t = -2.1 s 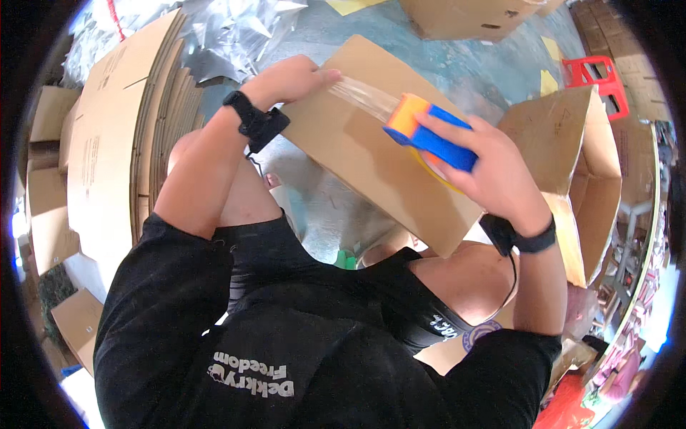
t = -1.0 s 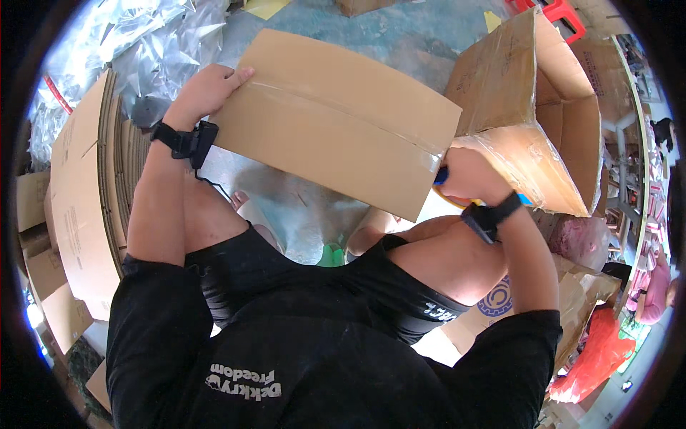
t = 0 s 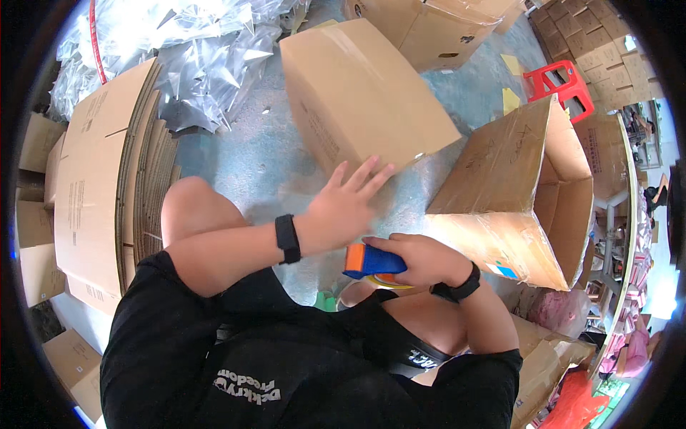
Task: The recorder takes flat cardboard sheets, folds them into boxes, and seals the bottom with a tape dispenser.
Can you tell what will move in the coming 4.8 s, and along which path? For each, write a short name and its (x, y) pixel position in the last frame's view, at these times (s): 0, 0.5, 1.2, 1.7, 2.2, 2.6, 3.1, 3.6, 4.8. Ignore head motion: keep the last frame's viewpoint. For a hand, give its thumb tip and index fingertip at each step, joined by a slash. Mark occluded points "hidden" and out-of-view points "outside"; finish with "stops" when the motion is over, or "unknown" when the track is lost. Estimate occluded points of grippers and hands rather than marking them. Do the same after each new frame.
brown cardboard box: (362, 102) (363, 96) (380, 118) (400, 120) (400, 120) (400, 120) (400, 120) (402, 121) (412, 107)
blue and orange tape dispenser: (375, 264) (455, 150) (392, 223) (376, 205) (399, 209) (433, 217) (427, 223) (422, 219) (362, 200)
left hand: (362, 230)/(374, 190) (361, 204)/(367, 171) (318, 140)/(303, 106) (351, 154)/(358, 175) (370, 167)/(375, 172) (313, 87)/(315, 88) (317, 80)/(316, 83) (322, 88)/(321, 90) (360, 151)/(333, 90)
right hand: (386, 278)/(368, 240) (466, 162)/(461, 139) (418, 233)/(403, 206) (389, 231)/(378, 176) (412, 241)/(400, 190) (444, 244)/(434, 199) (436, 243)/(430, 203) (427, 234)/(422, 192) (374, 214)/(366, 187)

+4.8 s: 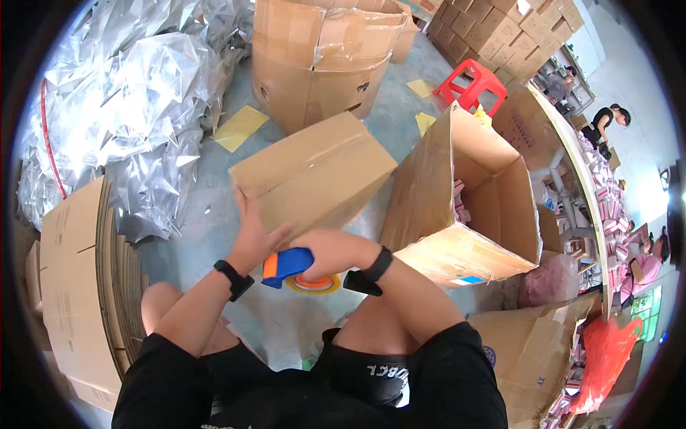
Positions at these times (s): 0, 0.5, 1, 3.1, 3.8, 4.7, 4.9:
brown cardboard box: (313, 177) (316, 218) (283, 215) (296, 218) (296, 218) (306, 226) (303, 233)
blue and orange tape dispenser: (298, 269) (400, 189) (376, 226) (350, 293) (376, 300) (318, 325) (315, 336)
left hand: (287, 227)/(248, 182) (242, 251)/(233, 237) (221, 204)/(202, 196) (232, 254)/(240, 265) (218, 246)/(220, 256) (245, 243)/(221, 216) (271, 284)/(254, 243)
right hand: (311, 278)/(299, 257) (416, 180)/(402, 178) (388, 226)/(376, 213) (382, 314)/(345, 286) (403, 312)/(370, 290) (330, 329)/(317, 314) (324, 337)/(317, 322)

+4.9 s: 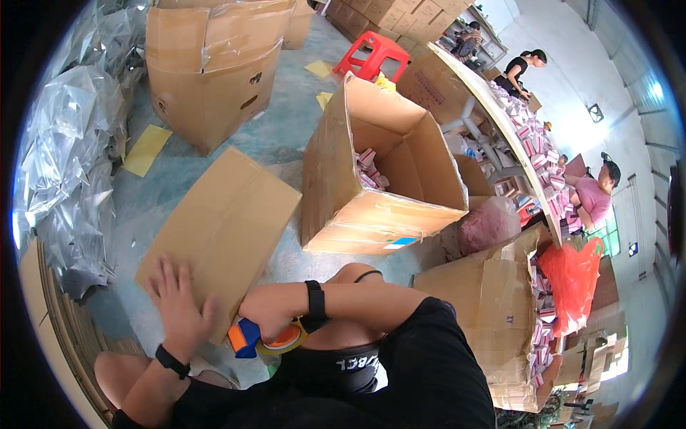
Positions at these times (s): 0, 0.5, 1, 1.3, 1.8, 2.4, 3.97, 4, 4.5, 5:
brown cardboard box: (220, 238) (225, 234) (221, 234) (221, 233) (221, 233) (220, 232) (220, 233) (220, 232) (200, 229) (222, 244)
blue and orange tape dispenser: (263, 338) (261, 350) (265, 344) (268, 343) (269, 333) (277, 321) (279, 325) (279, 319) (285, 285) (281, 287)
left hand: (205, 297)/(178, 260) (222, 314)/(211, 272) (228, 321)/(216, 280) (237, 338)/(233, 290) unknown
right hand: (271, 336)/(261, 323) (264, 355)/(256, 336) (259, 354)/(251, 340) (260, 353)/(248, 341) (257, 341)/(248, 326) (271, 319)/(273, 306) (275, 325)/(277, 313) (275, 318)/(277, 306) (282, 287)/(279, 263) (282, 290)/(284, 276)

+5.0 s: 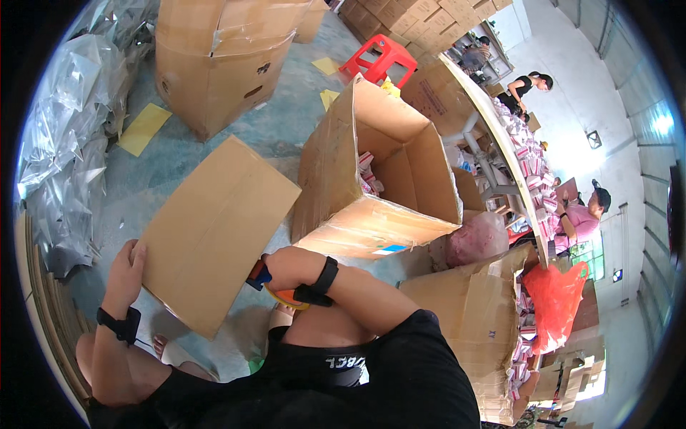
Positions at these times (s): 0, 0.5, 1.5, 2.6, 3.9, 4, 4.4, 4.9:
brown cardboard box: (218, 234) (225, 229) (218, 233) (220, 234) (188, 191) (174, 170) hidden hidden
blue and orange tape dispenser: (273, 283) (280, 282) (280, 282) (281, 282) (265, 269) (262, 258) hidden (117, 396)
left hand: (141, 247)/(134, 237) (145, 245)/(143, 237) (151, 256)/(142, 238) (153, 258)/(145, 240) (174, 213)/(167, 202) (172, 205)/(167, 199) unknown
right hand: (274, 287)/(277, 272) (278, 287)/(279, 268) (274, 287)/(280, 265) (274, 287)/(281, 267) (251, 260)/(244, 248) (247, 243)/(242, 230) unknown

